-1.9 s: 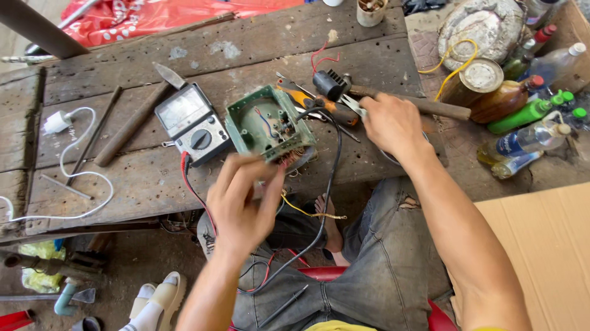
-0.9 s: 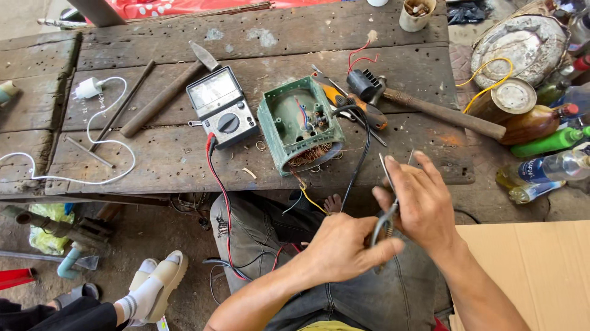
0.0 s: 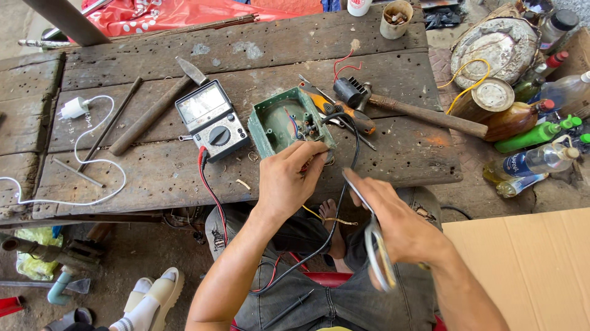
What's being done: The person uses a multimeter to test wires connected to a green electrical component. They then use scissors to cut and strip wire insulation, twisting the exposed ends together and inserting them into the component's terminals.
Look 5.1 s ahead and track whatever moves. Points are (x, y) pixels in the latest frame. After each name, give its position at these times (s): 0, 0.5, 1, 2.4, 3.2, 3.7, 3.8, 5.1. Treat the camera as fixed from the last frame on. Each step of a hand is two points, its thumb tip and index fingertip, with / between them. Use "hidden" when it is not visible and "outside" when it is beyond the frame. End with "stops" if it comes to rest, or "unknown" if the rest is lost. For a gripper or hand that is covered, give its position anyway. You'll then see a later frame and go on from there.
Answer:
metal scissors with grey handles: (374, 234) (364, 241) (381, 232) (366, 213) (368, 198) (355, 198) (362, 200) (411, 148)
left hand: (322, 152)/(325, 149) (362, 252)/(354, 251) (292, 192)/(286, 179) (321, 157)/(328, 162) (322, 160)/(327, 164) (322, 160)/(327, 166) (322, 161)/(326, 167) (329, 167)/(329, 166)
right hand: (369, 289)/(348, 174) (364, 246)/(350, 205) (366, 186)/(357, 178) (363, 167)/(360, 151) (374, 166)/(373, 157) (353, 170)/(352, 166) (367, 178)/(370, 172) (338, 173)/(343, 169)

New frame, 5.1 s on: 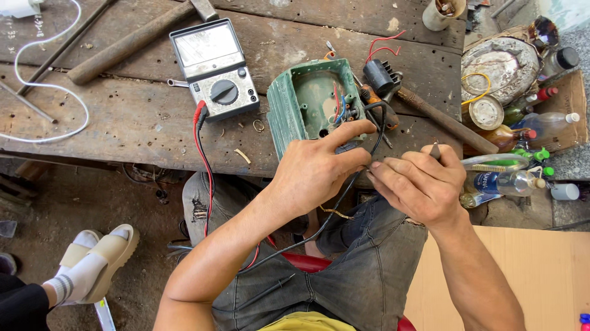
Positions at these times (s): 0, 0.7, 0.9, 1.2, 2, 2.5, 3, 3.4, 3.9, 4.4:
metal scissors with grey handles: (466, 163) (470, 160) (404, 216) (352, 228) (380, 225) (389, 215) (455, 163) (469, 159) (405, 194) (387, 195)
short red motor lead wire: hidden hidden hidden (348, 169) (352, 168) hidden hidden hidden (301, 157) hidden
left hand: (362, 161)/(363, 161) (356, 163)/(363, 162) (355, 161)/(355, 167) (367, 168)/(362, 174) (367, 157)/(368, 169) (359, 160)/(371, 168) (354, 159)/(370, 170) (354, 160)/(367, 171) (322, 158)/(311, 143) (343, 142)/(346, 144)
right hand: (370, 170)/(378, 167) (375, 169)/(379, 174) (410, 195)/(411, 185) (373, 186)/(372, 170) (409, 196)/(406, 189) (391, 189)/(397, 185) (379, 173)/(374, 178) (384, 165)/(379, 168) (401, 161)/(407, 160) (364, 150)/(358, 121)

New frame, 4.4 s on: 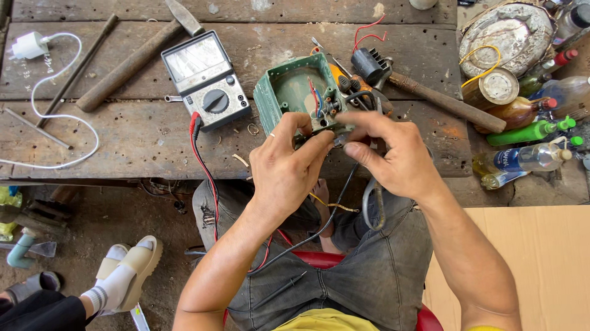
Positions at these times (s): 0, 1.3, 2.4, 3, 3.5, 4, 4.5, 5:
metal scissors with grey handles: (374, 184) (362, 182) (367, 187) (380, 162) (426, 130) (421, 122) (357, 206) (348, 195)
left hand: (325, 137)/(328, 138) (329, 141)/(335, 138) (330, 141)/(335, 141) (330, 140)/(337, 139) (331, 140)/(337, 141) (328, 146)/(337, 141) (330, 143)/(336, 148) (330, 142)/(336, 147)
right hand: (347, 142)/(338, 114) (342, 142)/(341, 130) (367, 136)/(364, 133) (363, 132)/(365, 129) (340, 147)/(344, 149) (338, 140)/(344, 143) (358, 167)/(367, 140) (348, 151)/(352, 145)

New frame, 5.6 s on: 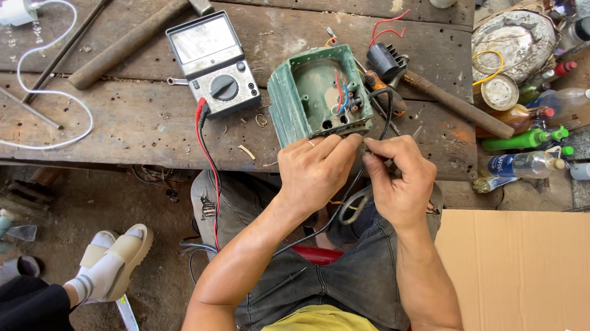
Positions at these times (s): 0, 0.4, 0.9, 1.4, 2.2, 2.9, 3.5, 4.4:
metal scissors with grey handles: (367, 191) (387, 185) (370, 189) (368, 191) (450, 149) (479, 138) (382, 218) (368, 217)
left hand: (347, 138)/(355, 146) (351, 139)/(357, 142) (348, 138)/(354, 146) (351, 138)/(355, 146) (346, 141)/(353, 142) (347, 146)/(356, 144) (351, 146)/(356, 149) (352, 152)/(357, 145)
right hand: (368, 151)/(369, 141) (370, 153)/(372, 131) (364, 145)/(365, 138) (369, 152)/(370, 141) (398, 165)/(394, 163) (383, 159)/(384, 159) (386, 175)/(386, 161) (378, 174)/(381, 168)

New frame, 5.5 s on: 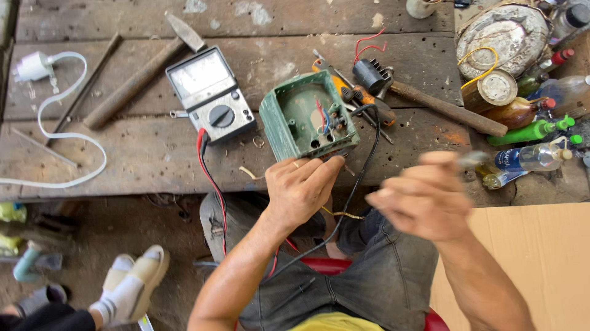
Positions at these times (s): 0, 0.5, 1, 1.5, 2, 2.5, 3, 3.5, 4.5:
metal scissors with grey handles: (459, 162) (438, 106) (417, 110) stops
short red motor lead wire: hidden (314, 200) (282, 192) (323, 165) (325, 170) (328, 176) (340, 183) (339, 176) (336, 152)
left hand: (332, 162)/(339, 165) (301, 190)/(312, 179) (305, 193)/(303, 172) (325, 163)/(332, 158) (329, 155)/(352, 149) (311, 164)/(318, 140) (339, 193)/(347, 192) (328, 160)/(349, 152) (320, 152)/(350, 122)
right hand: (375, 194)/(378, 195) (376, 99)/(378, 93) (351, 174)/(352, 173) (352, 176)/(345, 180) (358, 174)/(352, 173) (344, 172)/(348, 140) (344, 176)/(352, 178) (361, 167)/(362, 164) (360, 152)/(361, 149)

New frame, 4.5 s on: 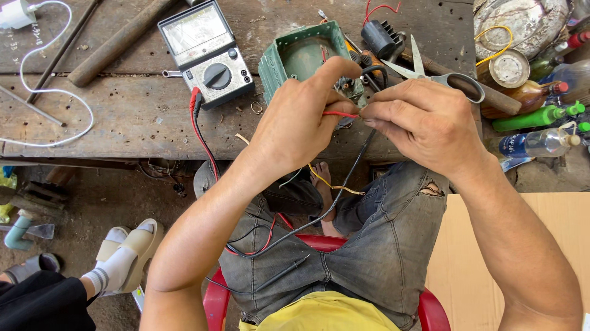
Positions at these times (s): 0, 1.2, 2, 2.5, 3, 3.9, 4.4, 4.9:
short red motor lead wire: (339, 114) (338, 139) (336, 136) (341, 138) (337, 140) (346, 129) stops
left hand: (322, 112)/(356, 78) (343, 126)/(352, 119) (342, 125)/(349, 119) (344, 126)/(350, 123) (339, 128)/(347, 128) (352, 121)/(347, 99) stops
right hand: (365, 114)/(366, 112) (366, 119)/(367, 112) (364, 120)/(363, 113) (364, 121)/(360, 123) (362, 125)/(361, 107) (379, 113)/(372, 111) (368, 120)/(364, 116) (369, 114)/(364, 114)

